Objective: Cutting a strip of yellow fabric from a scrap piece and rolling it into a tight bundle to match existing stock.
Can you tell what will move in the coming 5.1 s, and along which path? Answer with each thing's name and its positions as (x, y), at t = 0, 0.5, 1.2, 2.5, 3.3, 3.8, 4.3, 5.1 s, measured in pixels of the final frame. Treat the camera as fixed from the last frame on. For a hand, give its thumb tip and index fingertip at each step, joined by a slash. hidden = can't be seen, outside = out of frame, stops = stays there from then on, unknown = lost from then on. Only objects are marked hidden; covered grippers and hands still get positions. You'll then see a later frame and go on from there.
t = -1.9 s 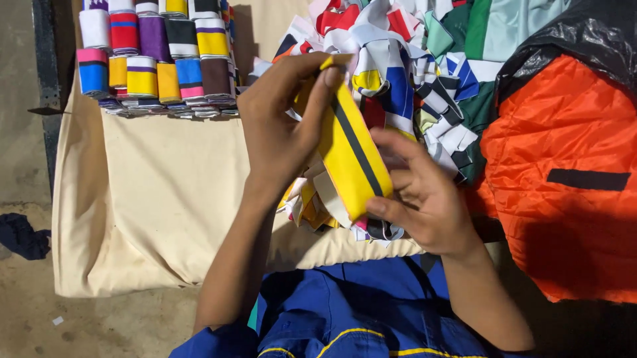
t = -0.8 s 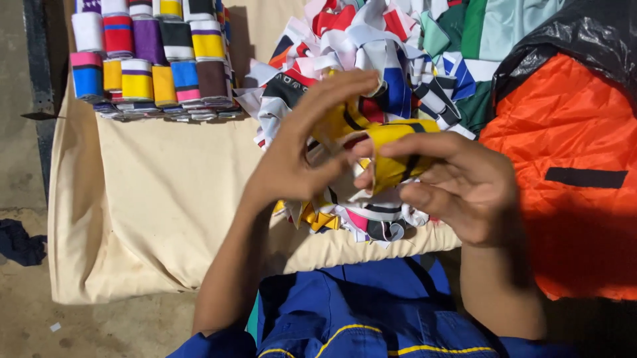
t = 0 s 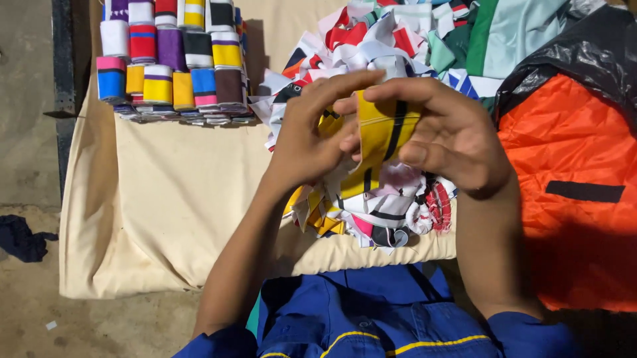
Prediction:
yellow fabric strip with black stripe: (383, 131) (383, 129) (372, 127) (381, 125) (363, 118) stops
left hand: (362, 124)/(376, 74) (364, 142)/(374, 83) (336, 109)/(350, 89) (358, 128)/(376, 105) (346, 112)/(362, 101) (355, 124)/(369, 111) (361, 113)/(368, 104) (354, 104)/(363, 110)
right hand: (406, 151)/(373, 98) (404, 140)/(369, 103) (400, 160)/(359, 125) (397, 147)/(363, 105) (396, 110)/(393, 82) (378, 103)/(379, 117) (380, 99)/(378, 109) (376, 102)/(370, 116)

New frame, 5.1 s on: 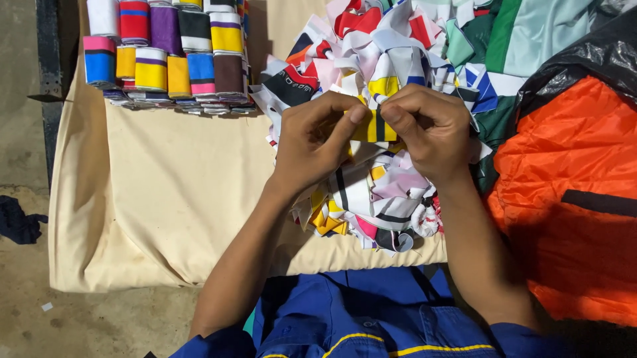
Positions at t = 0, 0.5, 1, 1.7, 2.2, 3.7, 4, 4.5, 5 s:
yellow fabric strip with black stripe: (374, 125) (374, 124) (373, 120) (366, 107) (379, 105) (371, 105) (374, 101) (376, 109) (378, 106)
left hand: (363, 106)/(372, 113) (369, 114)/(371, 110) (362, 105)/(368, 105) (359, 109)/(363, 92) stops
right hand: (386, 104)/(379, 118) (383, 104)/(378, 113) (379, 109)/(379, 105) (375, 113)/(376, 103) (386, 110)/(386, 97) (375, 115)/(376, 96) (377, 111)/(378, 93) (386, 112)/(386, 94) (392, 111)/(381, 81)

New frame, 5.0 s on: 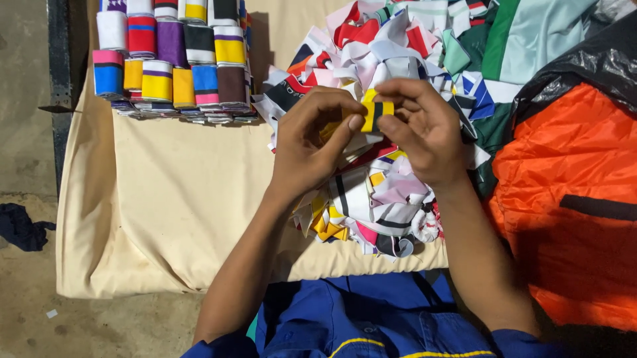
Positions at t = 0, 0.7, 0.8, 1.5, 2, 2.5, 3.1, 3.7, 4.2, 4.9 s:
yellow fabric strip with black stripe: (376, 115) (369, 112) (368, 114) (369, 110) (370, 125) (367, 109) (375, 105) (367, 112) (369, 105) (367, 106)
left hand: (359, 118)/(361, 104) (358, 117)/(360, 102) (358, 117)/(360, 104) (356, 117)/(357, 103) (343, 115)/(360, 111) (357, 114)/(358, 91) (357, 121)/(358, 103) (356, 116)/(357, 93) (355, 118)/(354, 98) (357, 116)/(355, 90)
right hand: (390, 120)/(380, 91) (377, 118)/(375, 101) (377, 119)/(376, 102) (377, 121)/(377, 103) (387, 121)/(384, 107) (379, 119)/(376, 98) (383, 117)/(385, 100) (383, 118)/(375, 99) stops

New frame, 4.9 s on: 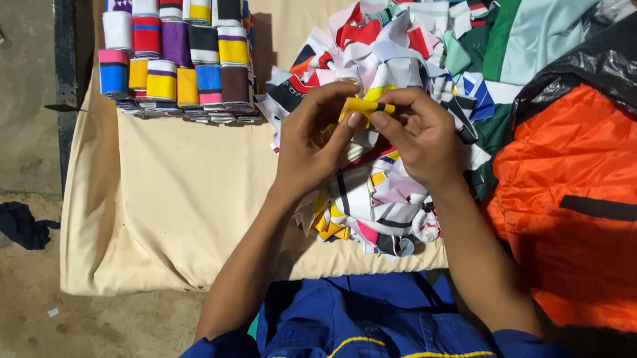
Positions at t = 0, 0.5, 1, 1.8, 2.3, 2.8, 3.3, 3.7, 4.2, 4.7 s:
left hand: (359, 117)/(356, 92) (357, 117)/(362, 100) (355, 114)/(361, 93) (356, 119)/(358, 100) (352, 115)/(357, 91) (358, 119)/(355, 100) (353, 121)/(352, 85) (360, 117)/(352, 84) (357, 118)/(354, 95) (335, 110)/(353, 90)
right hand: (379, 119)/(378, 101) (379, 121)/(381, 101) (389, 120)/(378, 88) (387, 114)/(390, 98) (402, 118)/(383, 100) (386, 114)/(387, 97) (386, 117)/(385, 102) (390, 115)/(382, 89) (381, 118)/(381, 103) (396, 119)/(385, 102)

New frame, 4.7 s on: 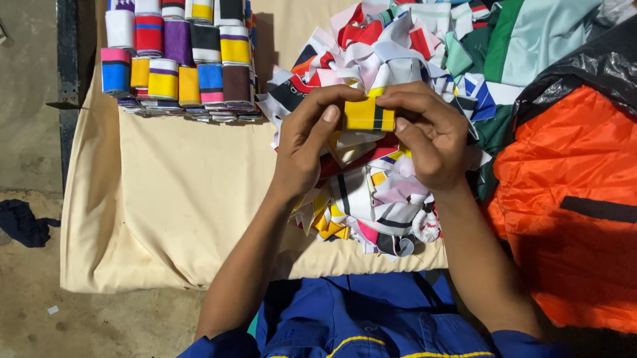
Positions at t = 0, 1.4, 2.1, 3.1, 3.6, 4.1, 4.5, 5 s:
yellow fabric strip with black stripe: (369, 115) (373, 117) (374, 106) (373, 106) (366, 112) (385, 102) (403, 123) (385, 129)
left hand: (336, 108)/(354, 89) (346, 117)/(361, 91) (360, 118)/(359, 98) (363, 119)/(359, 90) (362, 121)/(354, 86) (361, 114)/(365, 91) (381, 142)/(395, 97) (378, 141)/(372, 109)
right hand: (397, 118)/(386, 101) (394, 121)/(387, 101) (385, 116)/(384, 95) (388, 114)/(389, 96) (395, 124)/(388, 93) (397, 115)/(395, 85) (427, 146)/(417, 109) (402, 138)/(397, 110)

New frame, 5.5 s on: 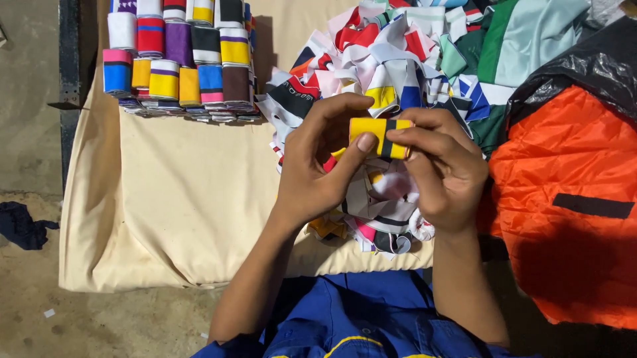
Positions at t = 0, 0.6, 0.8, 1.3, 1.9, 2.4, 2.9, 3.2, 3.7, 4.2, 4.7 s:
yellow fabric strip with black stripe: (380, 137) (375, 138) (381, 138) (372, 134) (382, 142) (377, 148) (377, 145) (372, 146) (381, 154) (375, 145) (378, 150)
left hand: (372, 138)/(367, 99) (377, 143)/(376, 99) (373, 147)/(381, 117) (372, 147)/(361, 97) (373, 156)/(372, 124) (341, 157)/(371, 143) (371, 159)/(371, 133) (369, 155)/(370, 130) (361, 165)/(370, 133) (364, 154)/(357, 115) (367, 159)/(365, 134)
right hand: (405, 146)/(398, 131) (395, 144)/(391, 110) (397, 144)/(394, 121) (404, 159)/(399, 119) (395, 150)/(399, 127) (403, 161)/(398, 139) (390, 155)/(389, 122) (389, 158)/(380, 123) (396, 161)/(396, 139) (389, 159)/(394, 123) (387, 156)/(384, 137)

